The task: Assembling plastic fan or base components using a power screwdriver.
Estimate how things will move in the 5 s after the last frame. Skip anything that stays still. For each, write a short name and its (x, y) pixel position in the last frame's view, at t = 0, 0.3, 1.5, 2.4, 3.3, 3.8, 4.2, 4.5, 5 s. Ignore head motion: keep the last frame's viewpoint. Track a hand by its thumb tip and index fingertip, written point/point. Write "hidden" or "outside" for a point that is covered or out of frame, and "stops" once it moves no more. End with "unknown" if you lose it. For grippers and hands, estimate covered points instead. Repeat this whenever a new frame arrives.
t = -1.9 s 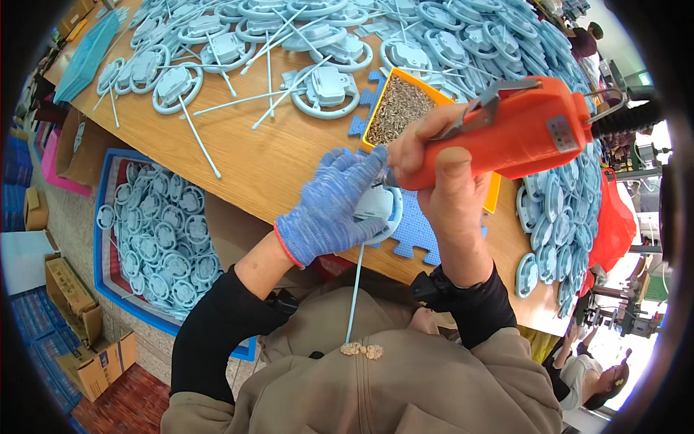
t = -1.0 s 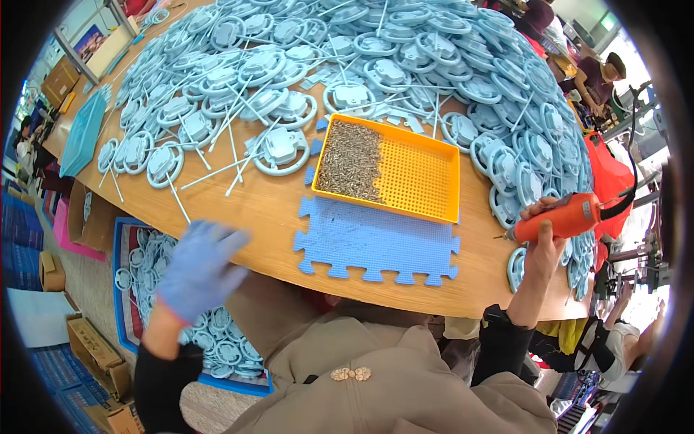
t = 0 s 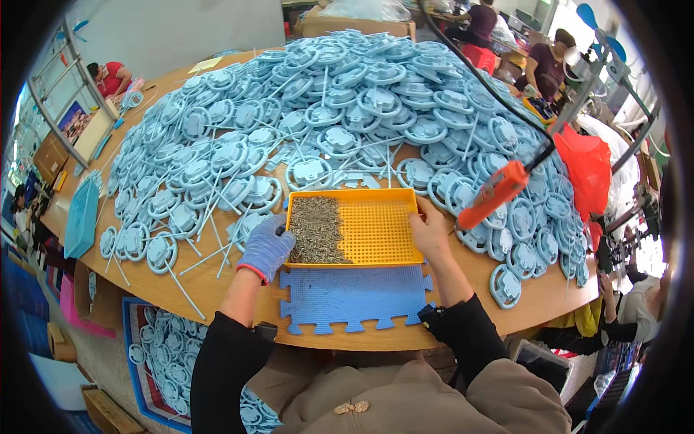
yellow perforated tray of screws: (354, 228) (338, 225) (323, 238) (329, 236) (341, 196) (319, 221) (333, 225) (317, 220) (308, 204)
left hand: (286, 236)/(288, 219) (264, 235)/(262, 214) (297, 273)/(290, 230) (379, 248)/(380, 208) (318, 172)/(334, 146) (341, 248)/(349, 201) (323, 244)/(331, 204) (371, 239)/(375, 200) (337, 175)/(345, 147)
right hand: (409, 212)/(407, 197) (397, 206)/(394, 188) (377, 212)/(371, 195) (393, 213)/(390, 196) (402, 196)/(396, 178) (388, 206)/(383, 183) (397, 210)/(396, 189) (389, 212)/(386, 190) (382, 209)/(378, 191)

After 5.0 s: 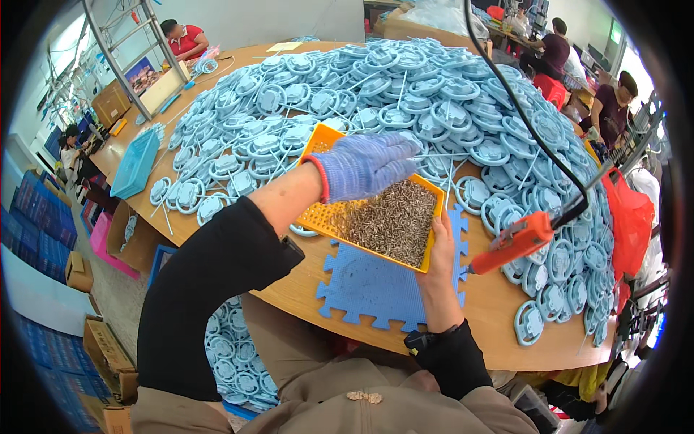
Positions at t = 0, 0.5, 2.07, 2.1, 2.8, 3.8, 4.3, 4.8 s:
yellow perforated tray of screws: (367, 197) (366, 200) (405, 236) (405, 236) (404, 234) (396, 233) stops
left hand: (404, 175)/(415, 151) (396, 228)/(399, 188) (372, 172)/(397, 181) (372, 172)/(398, 182) (369, 191)/(382, 169) (354, 194)/(357, 179) (343, 215)/(341, 193) (349, 221)/(344, 194)
right hand: (436, 218)/(436, 200) (436, 219)/(438, 201) (455, 231)/(461, 217) (454, 232)/(461, 217) (369, 266)/(389, 226) (411, 259)/(421, 233) (353, 274)/(350, 232) (377, 251)/(371, 214)

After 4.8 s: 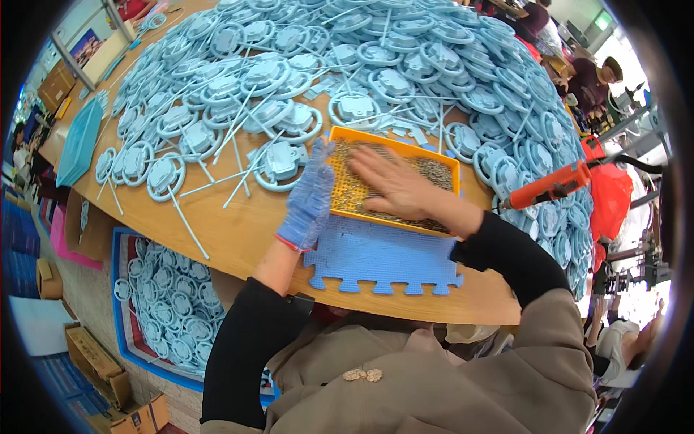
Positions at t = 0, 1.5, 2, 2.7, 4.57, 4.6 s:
yellow perforated tray of screws: (390, 181) (354, 182) (387, 182) stops
left hand: (330, 171)/(320, 140) (280, 177)/(280, 152) (317, 171)/(323, 149) (330, 177)/(318, 145) (320, 172)/(303, 143) (323, 172)/(306, 145)
right hand: (364, 205)/(353, 162) (328, 218)/(309, 201) (357, 210)/(335, 181) (373, 203)/(351, 179) (450, 195)/(453, 184) (457, 194)/(460, 183)

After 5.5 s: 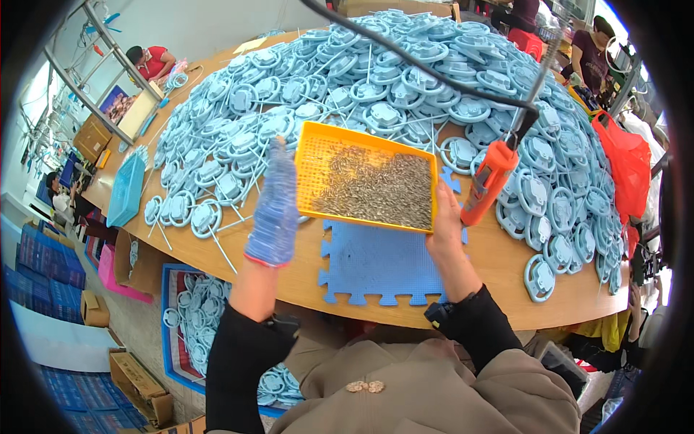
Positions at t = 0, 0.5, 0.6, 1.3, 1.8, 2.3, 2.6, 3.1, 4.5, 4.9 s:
yellow perforated tray of screws: (365, 178) (360, 181) (380, 193) (396, 206) stops
left hand: (283, 149)/(285, 138) (279, 148)/(302, 152) (305, 154)/(327, 156) (318, 193)/(338, 185) (323, 199)/(333, 189) (322, 201)/(336, 190) (322, 198)/(334, 190) (321, 197)/(333, 190) (321, 198)/(329, 191) (325, 197)/(340, 189)
right hand: (437, 184)/(429, 175) (433, 179)/(423, 172) (445, 188)/(441, 179) (376, 250)/(372, 238) (398, 223)/(397, 213) (365, 246)/(362, 232) (405, 251)/(404, 242) (411, 240)/(415, 233) (422, 246)/(431, 240) (414, 228)/(422, 222)

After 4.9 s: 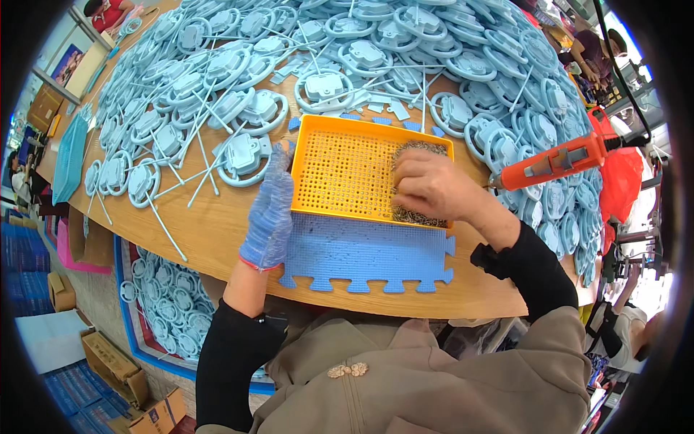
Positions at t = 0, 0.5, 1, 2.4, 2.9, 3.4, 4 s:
orange power screwdriver: (553, 162) (553, 162) (553, 162) (409, 55) (406, 54) (457, 75) (321, 70)
light blue plastic wheel with rod: (324, 89) (324, 89) (324, 89) (330, 93) (311, 91) (237, 245) (266, 255)
left hand: (284, 155)/(303, 143) (281, 160)/(292, 142) (304, 192)/(279, 158) (330, 93)/(318, 47) (310, 60)/(306, 35) (209, 234)/(181, 204) (232, 211)/(219, 166)
right hand: (398, 199)/(408, 192) (401, 170)/(408, 167) (460, 245)/(461, 228) (363, 69)/(366, 58) (359, 66)/(359, 58) (416, 78)/(409, 50) (271, 94)/(273, 81)

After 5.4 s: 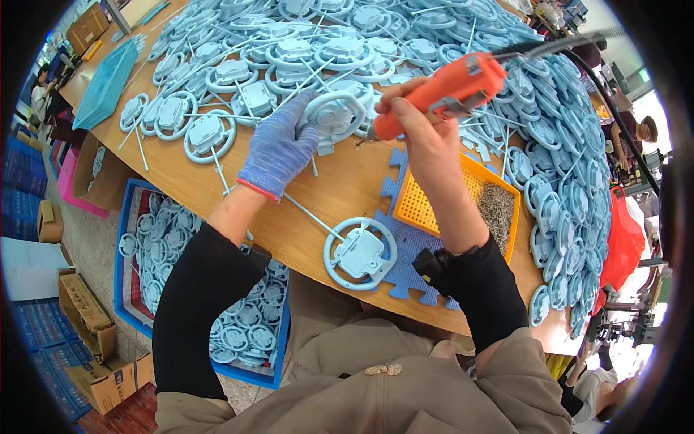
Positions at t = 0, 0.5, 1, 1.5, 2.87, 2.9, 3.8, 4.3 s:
orange power screwdriver: (440, 97) (462, 107) (483, 159) (484, 161) (551, 174) (560, 177) (593, 235) (582, 248)
light blue plastic wheel with rod: (360, 253) (360, 253) (360, 253) (360, 253) (373, 265) (380, 264) (401, 272) (400, 274)
light blue plastic wheel with rod: (331, 117) (316, 111) (333, 125) (357, 165) (358, 174) stops
left hand: (310, 126)/(313, 93) (293, 116)/(290, 90) (311, 132)/(312, 106) (336, 180)/(364, 160) (389, 287)/(380, 236) (395, 285)/(387, 234) (469, 269)/(474, 284) (387, 256)/(424, 245)
right hand: (396, 104)/(397, 92) (419, 113)/(419, 99) (435, 172)/(437, 157) (442, 174)/(442, 154) (554, 183)/(537, 149) (568, 185)/(549, 150) (599, 256)/(586, 227) (578, 257)/(576, 226)

